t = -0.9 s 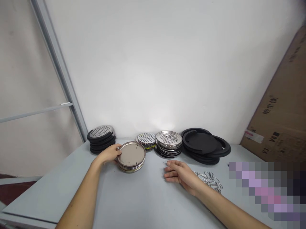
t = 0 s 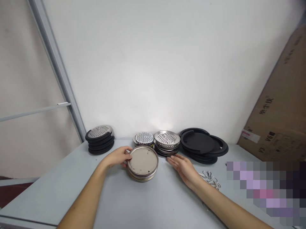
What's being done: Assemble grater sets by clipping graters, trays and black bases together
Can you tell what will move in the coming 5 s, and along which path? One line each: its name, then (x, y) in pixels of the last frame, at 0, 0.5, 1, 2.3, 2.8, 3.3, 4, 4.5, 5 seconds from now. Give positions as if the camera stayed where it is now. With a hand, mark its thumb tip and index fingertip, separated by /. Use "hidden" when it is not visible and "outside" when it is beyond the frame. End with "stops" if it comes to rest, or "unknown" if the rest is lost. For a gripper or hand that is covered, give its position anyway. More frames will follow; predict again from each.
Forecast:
stack of round metal trays: (143, 165) (147, 164) (147, 164) (147, 160) stops
round metal tray: (143, 161) (147, 160) (148, 160) (149, 160) (148, 160) (148, 159) (159, 163) (174, 194) (175, 209)
left hand: (134, 157)/(134, 153) (139, 154)/(139, 151) (139, 151)/(139, 152) (138, 149)/(138, 151) (137, 146)/(138, 148) (137, 146)/(138, 148) (145, 150)/(145, 151) (159, 165)/(157, 167) (136, 144)/(137, 145)
right hand: (170, 156)/(171, 154) (167, 157)/(168, 153) (180, 149)/(178, 152) (164, 156)/(165, 160) (163, 157)/(161, 156) (163, 160)/(158, 155) (170, 152)/(168, 151) (177, 171)/(178, 175) (177, 189)/(177, 187)

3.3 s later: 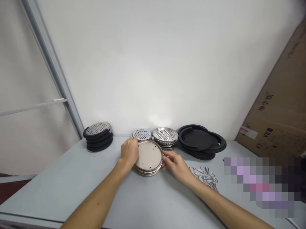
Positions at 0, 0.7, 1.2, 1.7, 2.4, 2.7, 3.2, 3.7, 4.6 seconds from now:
round metal tray: (149, 156) (158, 159) (171, 189) (174, 205) stops
left hand: (137, 143)/(137, 144) (145, 147)/(145, 148) (159, 161)/(157, 163) (136, 141)/(136, 142) (136, 140)/(137, 139) (139, 139)/(142, 139) (139, 139)/(142, 139) (138, 134)/(142, 133) (136, 132)/(135, 130)
right hand: (163, 157)/(158, 152) (170, 149)/(168, 148) (177, 167)/(179, 171) (177, 185)/(177, 182) (173, 181)/(175, 178) (173, 181)/(174, 178) (173, 181)/(175, 179) (173, 181)/(175, 179) (173, 176)/(173, 173)

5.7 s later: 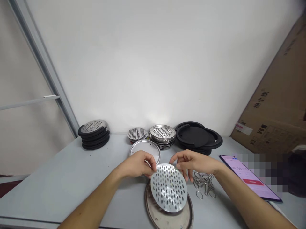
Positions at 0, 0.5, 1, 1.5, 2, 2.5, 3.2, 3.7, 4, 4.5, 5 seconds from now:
stack of round metal trays: (146, 151) (146, 151) (146, 151) (146, 151) (146, 151) (146, 151) (146, 151) (146, 151) (146, 151) (144, 156) (141, 156)
round metal tray: (170, 212) (170, 212) (170, 212) (170, 212) (170, 212) (170, 212) (170, 203) (169, 203) (165, 201) stops
flat metal grater disc: (169, 188) (170, 200) (171, 193) (170, 201) (169, 204) (171, 205) (170, 205) (170, 204) (165, 201) stops
left hand: (154, 174)/(156, 172) (153, 181)/(157, 180) (154, 178)/(157, 177) (155, 177)/(157, 177) (156, 178)/(159, 178) (173, 224)/(179, 202) (174, 220)/(178, 197) (174, 219)/(176, 196) (170, 213)/(171, 193) stops
right hand: (176, 167)/(171, 166) (175, 179)/(178, 181) (178, 173)/(180, 177) (173, 177)/(180, 180) (172, 178)/(178, 182) (173, 174)/(175, 177) (173, 174)/(174, 179) (173, 172)/(172, 177) (168, 170)/(165, 175) (164, 165)/(158, 164) (163, 164)/(156, 162)

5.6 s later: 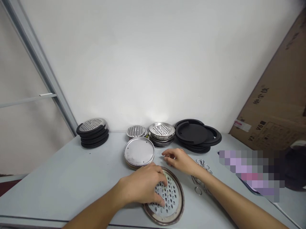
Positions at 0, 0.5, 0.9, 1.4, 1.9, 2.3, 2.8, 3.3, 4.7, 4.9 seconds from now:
slotted metal grater lid: (162, 129) (162, 129) (162, 129) (162, 128) (164, 123) (166, 134) (166, 162) (164, 194) (161, 193) (160, 191)
left hand: (167, 208)/(169, 188) (169, 188)/(169, 175) (162, 171)/(163, 168) (163, 172)/(164, 170) (156, 159)/(158, 162) (150, 145)/(145, 144) (150, 153)/(146, 148) (148, 179)/(141, 177) (145, 184)/(144, 181) (150, 187)/(151, 172)
right hand: (165, 157)/(162, 156) (168, 138)/(164, 135) (167, 138)/(163, 138) (169, 136)/(164, 137) (176, 133)/(171, 132) (186, 134)/(184, 136) (185, 150)/(182, 151) (174, 173)/(172, 171) (176, 204)/(165, 166) (177, 215)/(169, 165)

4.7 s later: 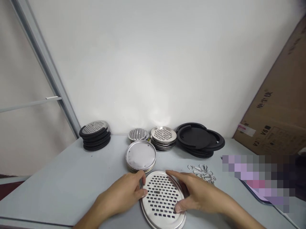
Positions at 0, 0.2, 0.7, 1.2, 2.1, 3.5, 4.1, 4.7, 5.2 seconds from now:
stack of round metal trays: (141, 157) (141, 157) (141, 157) (141, 157) (135, 154) (137, 158) stops
round metal tray: (164, 204) (163, 201) hidden hidden (168, 197) stops
slotted metal grater lid: (163, 198) (162, 196) (165, 199) (165, 200) (167, 193) stops
left hand: (147, 189)/(145, 186) (151, 193)/(152, 176) (163, 212)/(169, 182) (164, 214)/(170, 185) (154, 166)/(155, 167) (171, 190)/(176, 190) stops
right hand: (179, 211)/(167, 170) (179, 223)/(171, 170) outside/(168, 179) outside/(168, 180) (182, 225)/(173, 175) (204, 167)/(194, 164) (194, 159)/(192, 163) (193, 166)/(193, 167) (191, 166)/(191, 167)

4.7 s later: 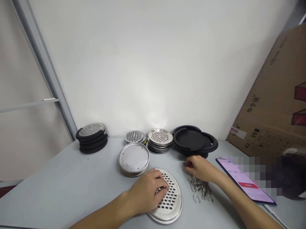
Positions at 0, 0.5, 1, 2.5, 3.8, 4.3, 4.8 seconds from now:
small metal wire clip: (186, 167) (184, 167) (183, 167) (168, 162) (163, 167) stops
left hand: (166, 190)/(171, 190) (166, 190)/(171, 190) (166, 190)/(171, 190) (164, 170)/(163, 170) (163, 169)/(162, 170) (161, 168)/(163, 166) (158, 170)/(164, 169)
right hand: (188, 167)/(188, 169) (186, 167)/(186, 168) (185, 167)/(184, 168) (170, 161)/(164, 155) (166, 166)/(164, 165) (165, 169)/(161, 168) (164, 172)/(162, 180)

